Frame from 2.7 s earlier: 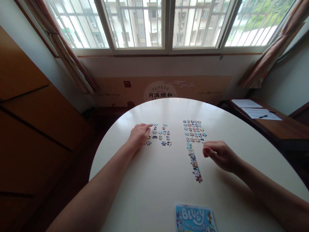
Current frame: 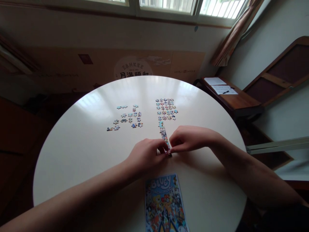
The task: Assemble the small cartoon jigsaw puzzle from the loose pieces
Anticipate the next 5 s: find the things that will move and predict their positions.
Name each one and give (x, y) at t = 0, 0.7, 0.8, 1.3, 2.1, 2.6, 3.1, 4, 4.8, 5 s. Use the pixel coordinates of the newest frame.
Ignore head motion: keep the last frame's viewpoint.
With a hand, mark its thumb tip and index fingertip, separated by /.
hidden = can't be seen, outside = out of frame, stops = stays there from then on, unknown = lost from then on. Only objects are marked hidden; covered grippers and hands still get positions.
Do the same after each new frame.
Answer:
left hand: (167, 155)/(168, 154) (164, 152)/(167, 151) (164, 152)/(166, 151) (165, 146)/(163, 149) (141, 123)/(136, 139) (142, 121)/(143, 129) (143, 125)/(147, 122) (140, 123)/(144, 121) (139, 121)/(143, 119) (138, 121)/(142, 119)
right hand: (171, 153)/(178, 152) (168, 154)/(174, 154) (169, 154)/(174, 154) (178, 146)/(186, 143) (178, 131)/(187, 134) (171, 119)/(186, 124) (170, 119)/(182, 124) (167, 121)/(179, 126) stops

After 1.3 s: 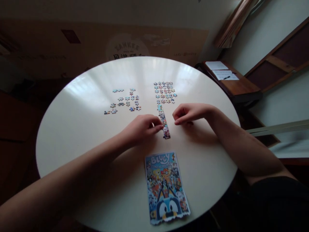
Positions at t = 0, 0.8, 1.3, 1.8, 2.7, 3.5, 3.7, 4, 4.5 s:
left hand: (163, 128)/(161, 131) (138, 104)/(134, 120) (139, 103)/(140, 111) (140, 107)/(144, 105) (137, 106)/(141, 104) (135, 104)/(140, 102) (135, 103)/(139, 102) (123, 96)/(128, 95) (95, 80)/(101, 81)
right hand: (175, 126)/(184, 125) (175, 112)/(185, 116) (169, 101)/(184, 106) (167, 101)/(180, 107) (165, 103)/(177, 108) stops

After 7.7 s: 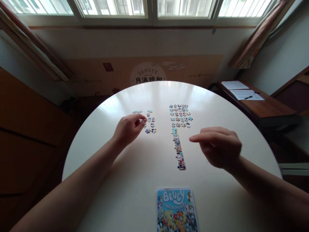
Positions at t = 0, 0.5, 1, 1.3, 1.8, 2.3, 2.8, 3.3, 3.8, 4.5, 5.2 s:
navy and orange jigsaw piece: (154, 131) (154, 131) (157, 134) (159, 146) (158, 148) (157, 152) (160, 154) (158, 155) (170, 165) (179, 166) (176, 168)
left hand: (145, 121)/(145, 122) (139, 124)/(147, 124) (151, 135)/(159, 135) (156, 146)/(156, 149) (155, 148)/(159, 151) (153, 149)/(159, 149) (156, 155)/(158, 156) (156, 155)/(157, 157) (167, 164)/(169, 167) (179, 166)/(179, 167) (159, 132)/(157, 134)
right hand: (202, 139)/(192, 145) (192, 133)/(184, 134) (192, 132)/(184, 134) (193, 132)/(184, 134) (193, 132)/(184, 134) (192, 133)/(183, 134) (191, 138)/(183, 141) (191, 154)/(185, 156) (188, 164)/(186, 165) (186, 165)/(187, 163) (183, 160)/(191, 160)

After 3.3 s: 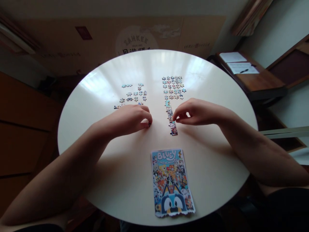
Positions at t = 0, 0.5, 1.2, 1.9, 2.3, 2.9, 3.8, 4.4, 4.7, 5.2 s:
navy and orange jigsaw piece: (149, 125) (161, 133) (170, 133) (166, 135) stops
dark jigsaw edge piece: (129, 99) (129, 99) (129, 99) (129, 99) (129, 99) (127, 100) (153, 129) (162, 134) stops
left hand: (147, 125)/(148, 128) (158, 132)/(160, 135) (169, 133)/(170, 134) (147, 101)/(146, 104) (111, 79)/(110, 82) (125, 100)/(127, 99) (149, 128)/(150, 131) (160, 135)/(159, 137) (160, 129)/(156, 131) (162, 133)/(156, 132)
right hand: (180, 121)/(175, 124) (177, 130)/(176, 131) (175, 131)/(177, 130) (173, 126)/(180, 127) (170, 122)/(182, 121) (169, 119)/(182, 119) (170, 127)/(181, 125) (171, 132)/(180, 130) stops

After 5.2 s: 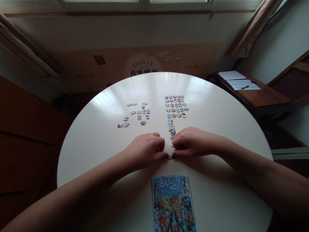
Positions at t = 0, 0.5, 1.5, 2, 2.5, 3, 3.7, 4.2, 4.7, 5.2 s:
dark jigsaw edge piece: (166, 157) (165, 156) (152, 137) (151, 141) (146, 138) hidden hidden (157, 146) (156, 147) (155, 148)
left hand: (166, 155)/(160, 154) (164, 159)/(163, 159) (152, 139)/(156, 141) (152, 138)/(153, 140) (148, 141)/(152, 142) (155, 145)/(156, 145) (160, 146)/(165, 148) (157, 148)/(165, 145) (154, 148)/(164, 148) (152, 146)/(153, 148)
right hand: (175, 155)/(185, 152) (175, 154)/(185, 152) (174, 153)/(184, 153) (176, 137)/(171, 136) (174, 148)/(164, 135) (172, 153)/(162, 132) (176, 150)/(166, 140) (182, 145)/(176, 145) (181, 146)/(175, 147) (180, 152)/(177, 157)

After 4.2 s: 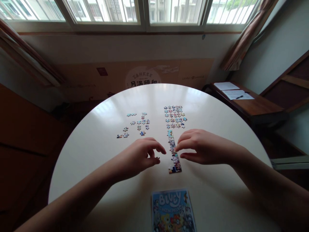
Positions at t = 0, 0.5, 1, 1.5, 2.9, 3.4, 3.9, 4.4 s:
dark jigsaw edge piece: (158, 158) (156, 159) (156, 159) (156, 162) (166, 171) (168, 170) (167, 172) (164, 171)
left hand: (158, 160)/(166, 156) (155, 159)/(164, 159) (153, 158)/(154, 159) (152, 164)/(153, 166) (167, 165)/(162, 166) (163, 173)/(158, 171) (165, 168)/(156, 166) (136, 118)/(124, 132)
right hand: (184, 157)/(177, 157) (182, 158)/(176, 159) (181, 164)/(178, 169) (181, 173)/(175, 178) (184, 175)/(174, 178) (183, 178)/(180, 177) (176, 154)/(181, 154) (181, 138)/(188, 143)

